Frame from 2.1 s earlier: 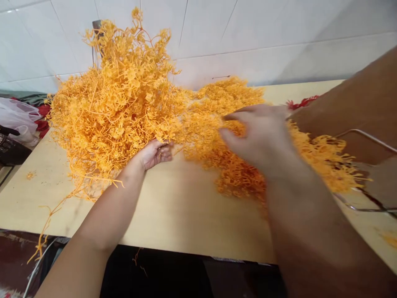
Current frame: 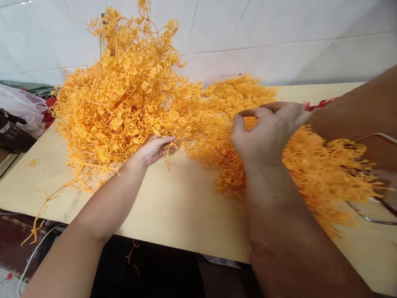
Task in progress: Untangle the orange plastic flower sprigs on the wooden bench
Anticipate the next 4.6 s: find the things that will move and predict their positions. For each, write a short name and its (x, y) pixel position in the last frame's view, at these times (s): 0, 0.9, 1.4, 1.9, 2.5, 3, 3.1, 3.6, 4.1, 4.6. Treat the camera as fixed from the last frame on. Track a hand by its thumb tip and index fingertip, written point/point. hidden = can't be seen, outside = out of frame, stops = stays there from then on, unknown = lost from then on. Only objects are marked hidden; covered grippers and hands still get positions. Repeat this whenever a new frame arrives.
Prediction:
left hand: (175, 139)/(175, 138) (183, 136)/(173, 142) unknown
right hand: (235, 118)/(236, 122) (190, 126)/(196, 120) (161, 154)/(166, 164) (167, 148)/(177, 158) (164, 160)/(166, 161) (145, 178)/(146, 183) (183, 139)/(179, 136) (172, 142)/(178, 146) (143, 179)/(150, 187) (166, 149)/(177, 147)

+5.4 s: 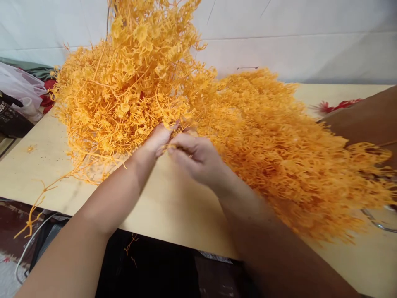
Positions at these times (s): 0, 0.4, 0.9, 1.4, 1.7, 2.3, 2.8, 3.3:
left hand: (181, 124)/(183, 123) (182, 124)/(185, 123) (180, 125)/(183, 122) (183, 122)/(187, 123) (180, 125)/(184, 123) (180, 120)/(190, 127) (183, 120)/(189, 124) (187, 125)/(186, 124)
right hand: (175, 152)/(178, 161) (208, 135)/(201, 129) (176, 149)/(182, 153) (166, 170)/(184, 176) (207, 135)/(206, 140) (182, 142)/(186, 137) (198, 131)/(195, 130) (191, 137)/(193, 140)

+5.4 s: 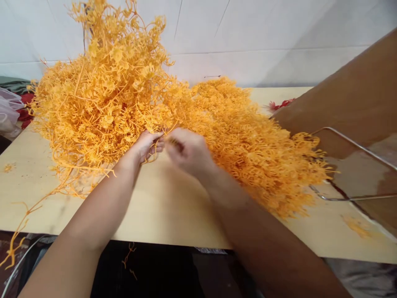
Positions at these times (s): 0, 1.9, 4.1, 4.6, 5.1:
right hand: (168, 148)/(169, 155) (174, 129)/(179, 120) (156, 150)/(162, 156) (157, 150)/(161, 156) (158, 148)/(169, 154)

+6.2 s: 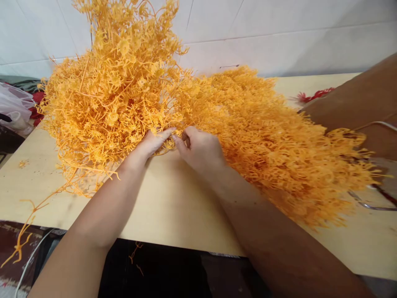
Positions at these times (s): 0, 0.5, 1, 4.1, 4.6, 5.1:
right hand: (175, 137)/(183, 143) (169, 148)/(174, 158) (183, 140)/(196, 150) (167, 146)/(175, 155) (164, 146)/(177, 157) (202, 127)/(205, 139)

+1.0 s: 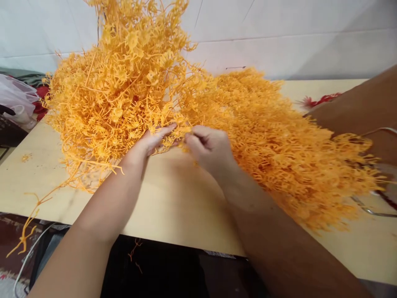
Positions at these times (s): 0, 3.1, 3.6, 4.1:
right hand: (187, 138)/(200, 149) (171, 144)/(179, 154) (168, 144)/(181, 156) (207, 126)/(209, 138)

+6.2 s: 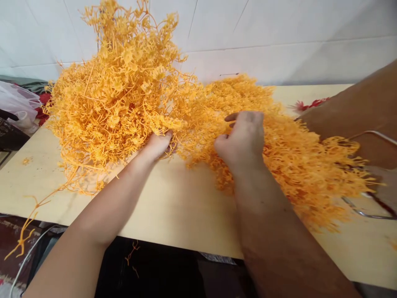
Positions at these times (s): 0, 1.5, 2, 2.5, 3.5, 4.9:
right hand: (225, 135)/(225, 125) (144, 168)/(148, 175) (157, 141)/(166, 140) (152, 136)/(161, 131) (199, 115)/(208, 130) (164, 145)/(171, 154)

